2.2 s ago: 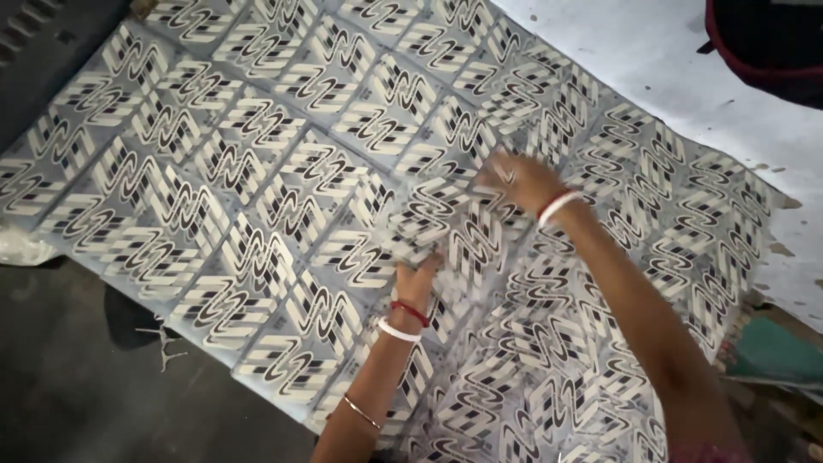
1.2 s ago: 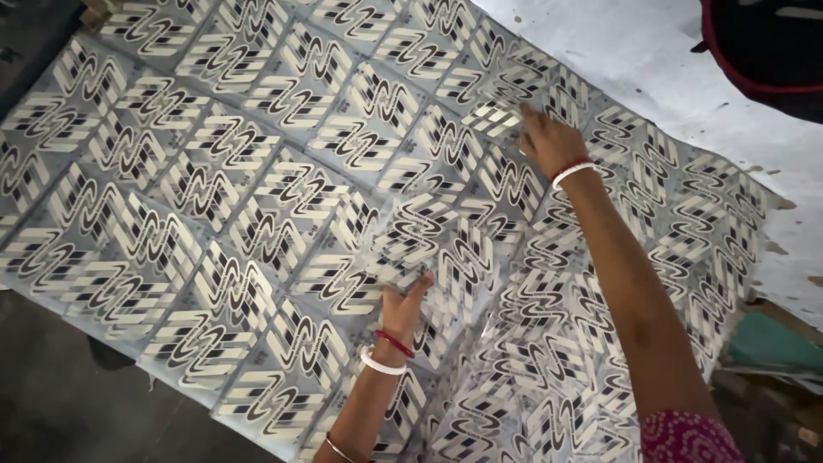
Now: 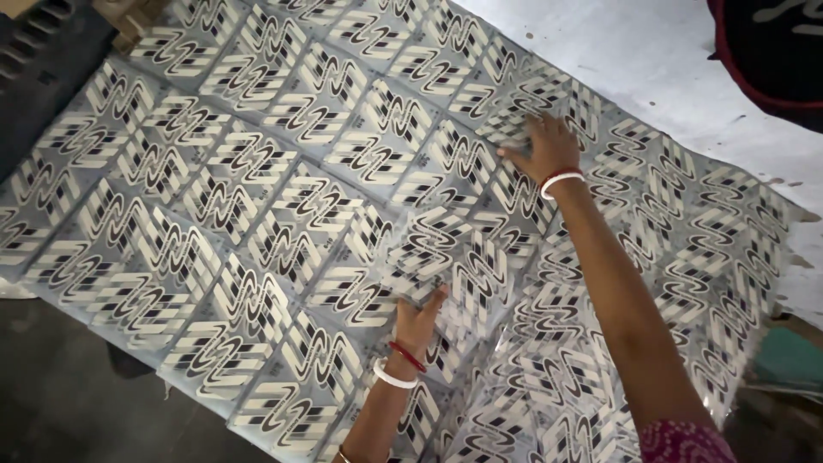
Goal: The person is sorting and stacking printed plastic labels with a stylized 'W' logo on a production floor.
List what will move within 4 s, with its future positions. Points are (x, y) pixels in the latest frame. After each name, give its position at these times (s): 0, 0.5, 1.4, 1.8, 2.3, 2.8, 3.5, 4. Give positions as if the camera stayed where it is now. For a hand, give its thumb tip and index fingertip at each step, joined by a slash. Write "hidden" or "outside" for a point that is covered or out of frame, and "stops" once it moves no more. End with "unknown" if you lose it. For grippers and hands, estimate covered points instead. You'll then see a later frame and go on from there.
stack of printed plastic label sheets: (450, 261) (446, 264) (446, 265) (438, 283) (421, 343) (403, 377) (363, 418) (419, 401)
printed plastic label sheet: (540, 109) (535, 110) (494, 172) (433, 285) hidden hidden hidden hidden
left hand: (442, 289)/(439, 280) (441, 291)/(439, 287) (425, 279)/(417, 291) (423, 290)/(417, 274) (409, 383)/(418, 352) (405, 379)/(411, 378) (362, 453)/(335, 424) (401, 428)/(367, 389)
right hand: (499, 153)/(528, 115) (518, 133)/(526, 125) (531, 211)/(520, 171) (452, 239)/(473, 225) (450, 337)/(447, 271) (404, 442)/(408, 378) (381, 457)/(385, 408) (425, 420)/(431, 405)

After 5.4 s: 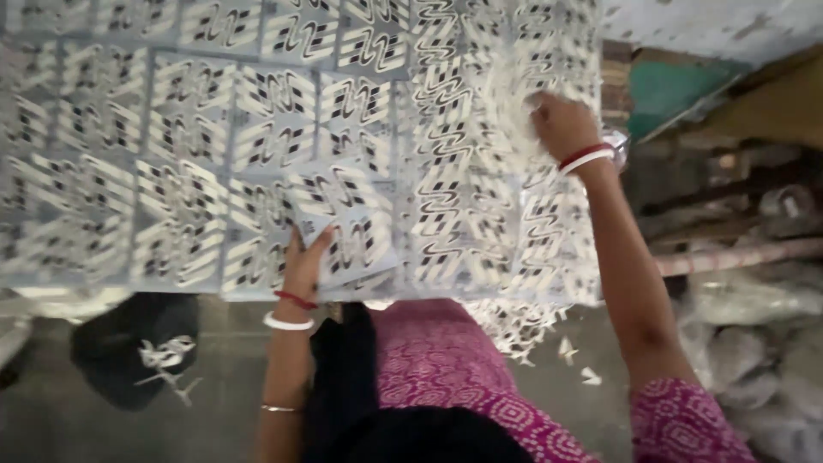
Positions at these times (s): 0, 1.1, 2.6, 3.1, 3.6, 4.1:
stack of printed plastic label sheets: (342, 221) (344, 214) (347, 208) (343, 213) (350, 205) (353, 201)
printed plastic label sheet: hidden hidden (454, 214) (449, 215) (474, 205) (475, 175)
left hand: (329, 231)/(316, 215) (329, 228)/(317, 216) (329, 218)/(319, 208) (325, 224)/(316, 213) (331, 218)/(321, 207) (334, 213)/(324, 202)
right hand: (534, 113)/(533, 102) (506, 112)/(482, 95) (421, 292)/(412, 257) (436, 280)/(413, 246) (499, 242)/(467, 227) (497, 186)/(492, 173)

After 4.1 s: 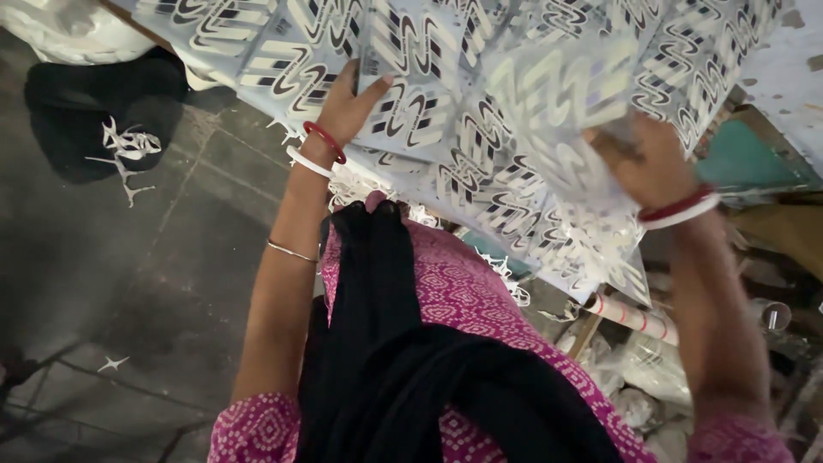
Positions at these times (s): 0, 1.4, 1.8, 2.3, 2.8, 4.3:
stack of printed plastic label sheets: (411, 77) (397, 68) (395, 66) (403, 63) (399, 70) (397, 73)
printed plastic label sheet: (566, 116) (396, 67) hidden hidden hidden hidden
printed plastic label sheet: hidden hidden hidden hidden (560, 62) (462, 14)
left hand: (388, 77)/(378, 61) (381, 69)/(378, 62) (384, 75)/(380, 57) (347, 36)/(381, 41) (384, 71)/(382, 57) (340, 35)/(381, 45)
right hand: (592, 136)/(590, 121) (511, 108)/(512, 77) (529, 249)/(530, 209) (398, 97)/(412, 67) (535, 128)/(575, 64) (441, 68)/(453, 33)

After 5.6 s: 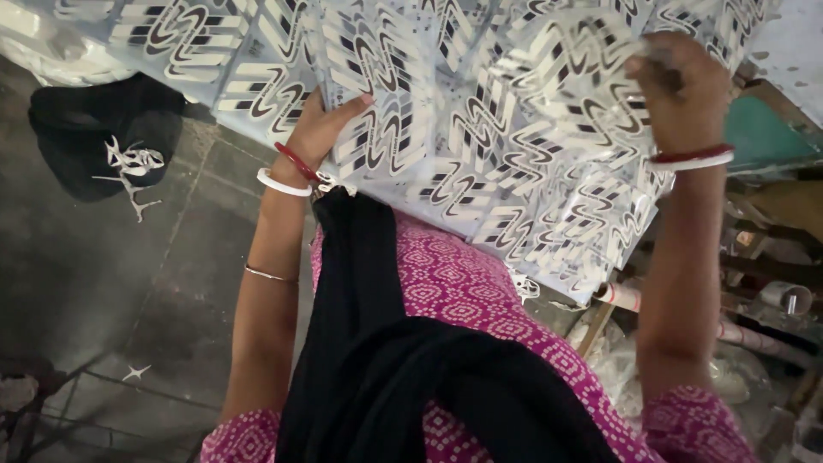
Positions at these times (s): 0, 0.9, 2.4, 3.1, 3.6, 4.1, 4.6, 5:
stack of printed plastic label sheets: (381, 96) (377, 100) (374, 97) (372, 94) (364, 97) (371, 111) (407, 78) (467, 123)
printed plastic label sheet: (576, 84) (535, 146) (493, 114) (509, 106) (370, 85) (371, 111) hidden hidden
printed plastic label sheet: hidden hidden hidden hidden hidden (558, 26) (550, 21) (537, 25)
left hand: (365, 103)/(365, 85) (364, 110)/(361, 91) (359, 102)/(357, 85) (358, 98)/(356, 82) (307, 68)/(340, 63) (359, 112)/(355, 99) (397, 87)/(391, 66) (457, 127)/(450, 111)
right hand: (640, 72)/(649, 57) (572, 147)/(576, 126) (499, 140)/(518, 93) (548, 97)/(555, 80) (419, 80)/(426, 63) (548, 87)/(596, 23) (543, 72)/(569, 29) (583, 61)/(574, 29)

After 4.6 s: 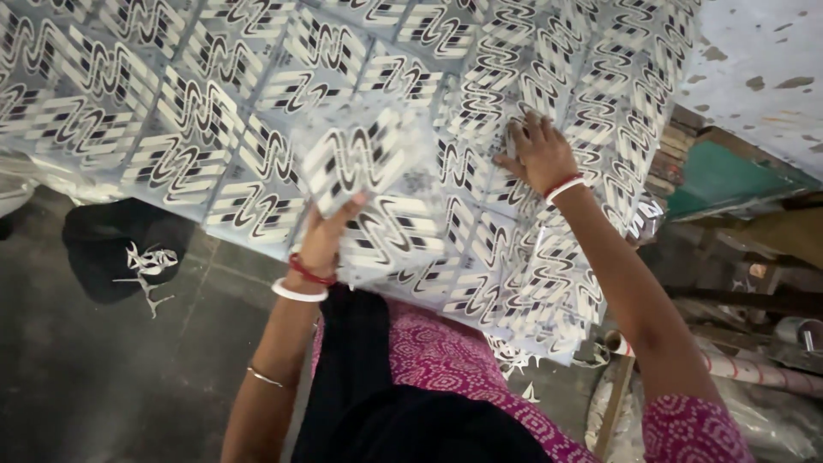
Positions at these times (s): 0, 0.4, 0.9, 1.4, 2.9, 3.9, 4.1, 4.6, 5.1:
stack of printed plastic label sheets: (369, 190) (433, 210) (438, 193) (435, 199) (438, 208) (205, 344) (100, 418) (43, 361) outside
printed plastic label sheet: (495, 118) (486, 119) (439, 187) (434, 199) hidden hidden hidden hidden hidden
printed plastic label sheet: hidden hidden hidden (515, 59) (450, 203) hidden hidden hidden hidden
left hand: (360, 201)/(356, 179) (423, 218)/(417, 200) (413, 214)/(417, 208) (431, 230)/(414, 209) (417, 235)/(402, 208) (184, 376)/(220, 314) (102, 434)/(132, 360) (47, 392)/(24, 375) outside
right hand: (497, 158)/(514, 121) (532, 143)/(520, 119) (425, 240)/(421, 237) (516, 117)/(530, 76) (497, 180)/(498, 158) (203, 387)/(190, 315) (125, 462)/(59, 403) (46, 363)/(44, 322) outside

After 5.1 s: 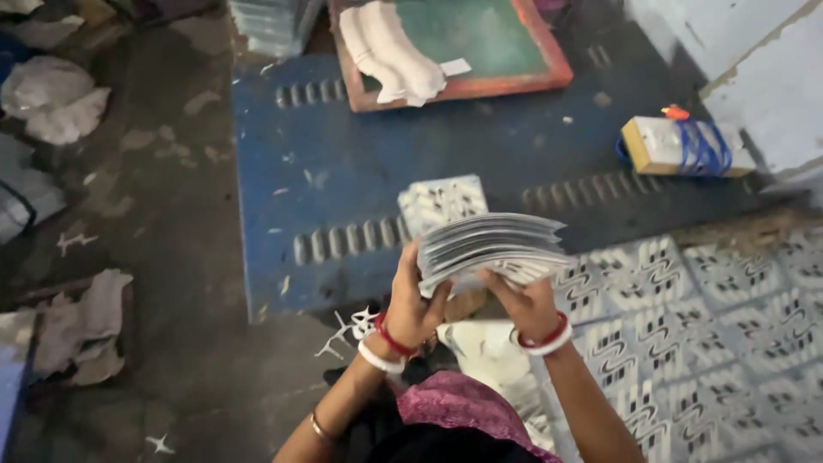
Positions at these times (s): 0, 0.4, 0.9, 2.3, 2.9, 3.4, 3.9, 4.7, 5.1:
stack of printed plastic label sheets: (491, 251) (471, 193) (464, 178) (468, 211) hidden hidden hidden hidden hidden
left hand: (450, 283)/(435, 237) (472, 219)/(430, 160) (450, 215)/(433, 189) outside outside outside outside outside outside
right hand: (483, 278)/(488, 254) (481, 225)/(488, 194) (470, 218)/(476, 201) outside outside outside outside outside outside

